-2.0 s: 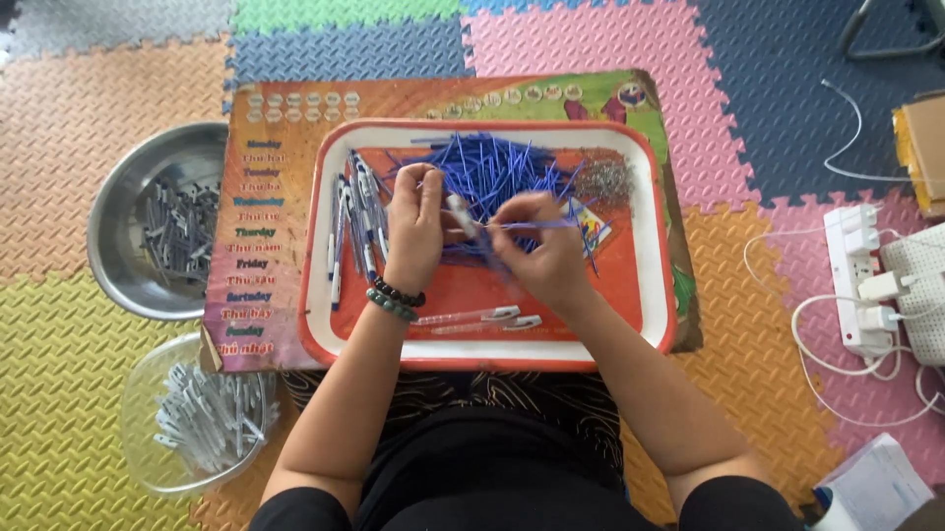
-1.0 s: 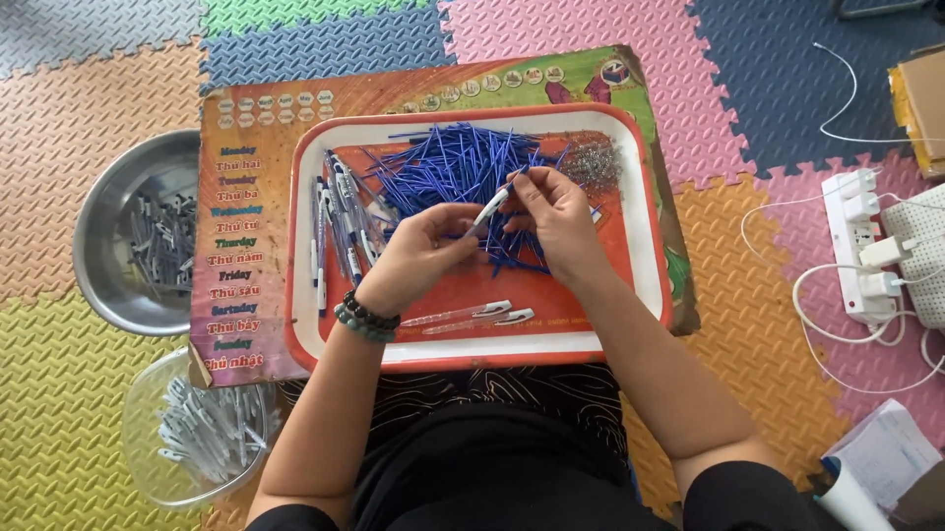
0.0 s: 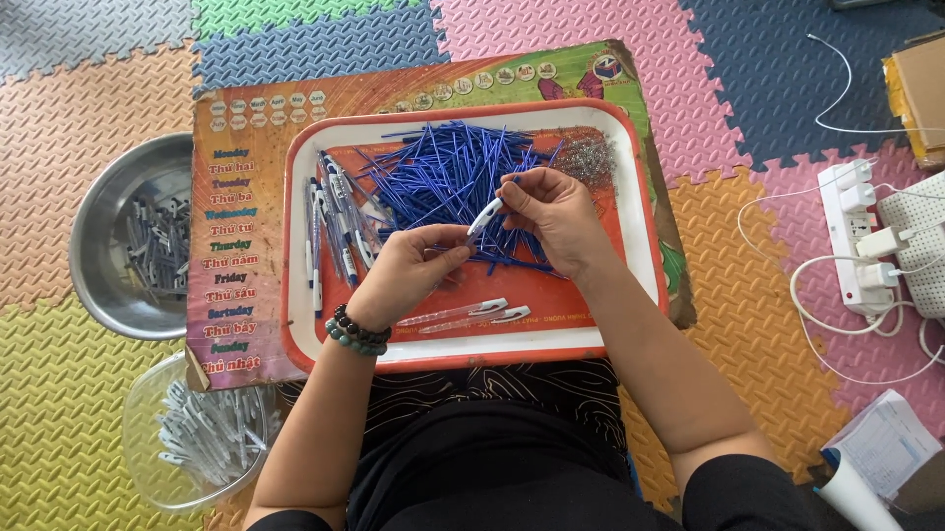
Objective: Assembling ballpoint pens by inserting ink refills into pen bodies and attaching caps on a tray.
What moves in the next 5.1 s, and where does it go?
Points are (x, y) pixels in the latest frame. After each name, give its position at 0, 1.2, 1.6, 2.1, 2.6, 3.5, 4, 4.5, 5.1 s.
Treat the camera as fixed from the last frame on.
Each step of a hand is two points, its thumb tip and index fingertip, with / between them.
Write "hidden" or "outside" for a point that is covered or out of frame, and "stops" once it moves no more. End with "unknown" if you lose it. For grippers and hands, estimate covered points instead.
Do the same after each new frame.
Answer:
clear pen body with white clip: (470, 233) (460, 242) (452, 235) (438, 228) (430, 226) (456, 294) stops
blue ink refill: hidden hidden hidden hidden (524, 167) (616, 140) (575, 150) (565, 159) (590, 153)
short blue plastic rod: (506, 189) (510, 187) (523, 234) (538, 290) stops
left hand: (461, 256)/(470, 233) (454, 261)/(462, 239) (452, 245)/(446, 224) (426, 230)/(426, 234) (424, 233)/(429, 213) (451, 297)/(454, 284) (505, 218)/(500, 193) (502, 201)/(501, 199) (330, 186)/(326, 186)
right hand: (505, 184)/(507, 184) (528, 168)/(521, 156) (511, 178)/(488, 176) (486, 210)/(459, 219) (561, 152)/(557, 146) (653, 118)/(647, 112) (607, 127)/(603, 124) (591, 132)/(581, 135) (566, 154)/(575, 157)

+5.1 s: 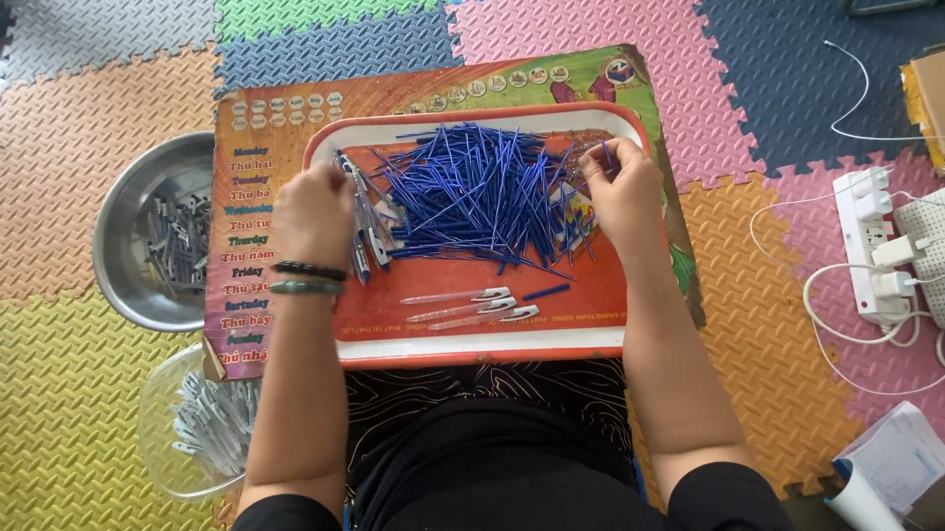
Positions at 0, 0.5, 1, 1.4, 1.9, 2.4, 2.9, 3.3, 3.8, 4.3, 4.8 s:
clear pen body with white clip: hidden (370, 219) (405, 178) (487, 233) (486, 235) (487, 237) (486, 237) (497, 252) (496, 277) (489, 272) (487, 276)
blue ink refill: (605, 159) (616, 190) (596, 158) (546, 178) (537, 200) (537, 203) (526, 222) (565, 181) (591, 174) hidden hidden
short blue plastic rod: hidden hidden hidden hidden hidden hidden hidden (516, 200) (542, 180) hidden hidden
left hand: (348, 183)/(344, 183) (382, 238)/(397, 234) (395, 162)/(398, 147) (484, 237)/(478, 190) (484, 238)/(475, 194) (485, 241)/(476, 196) (486, 238)/(476, 194) (496, 258)/(496, 212) (492, 283)/(507, 242) (487, 274)/(491, 204) (485, 262)/(498, 230)
right hand: (581, 159)/(590, 163) (659, 129)/(624, 142) (611, 144)/(578, 156) (521, 191)/(525, 182) (496, 214)/(504, 208) (493, 215)/(506, 209) (488, 223)/(498, 218) (527, 184)/(518, 179) (563, 147)/(547, 154) (514, 187)/(542, 141) (506, 195)/(487, 204)

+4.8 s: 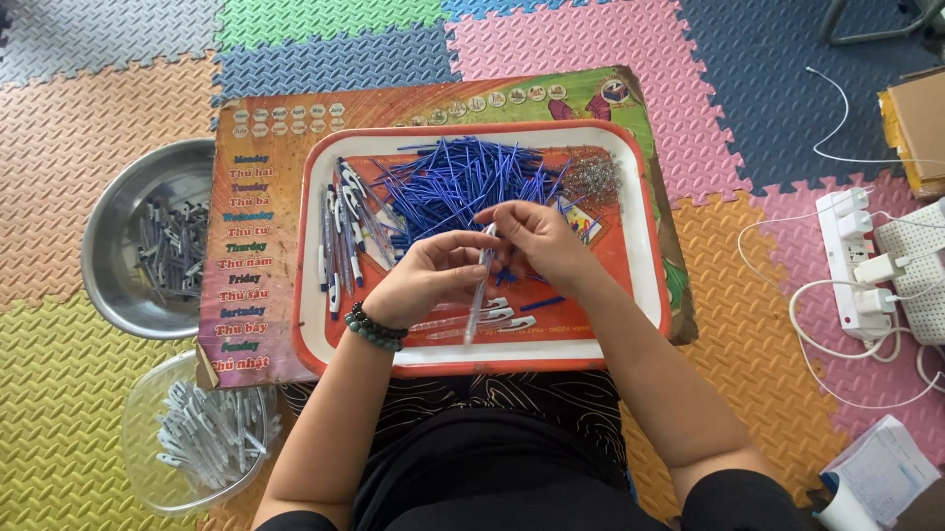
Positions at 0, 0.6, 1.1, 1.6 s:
clear pen body with white clip: (480, 285) (440, 265) (437, 267) (458, 288)
blue ink refill: hidden hidden (496, 225) (590, 178)
left hand: (478, 271)/(491, 239) (449, 239)/(466, 236) (447, 239)/(462, 234) (470, 270)/(466, 226)
right hand: (498, 205)/(479, 215) (505, 224)/(498, 213) (515, 206)/(498, 210) (593, 173)/(592, 164)

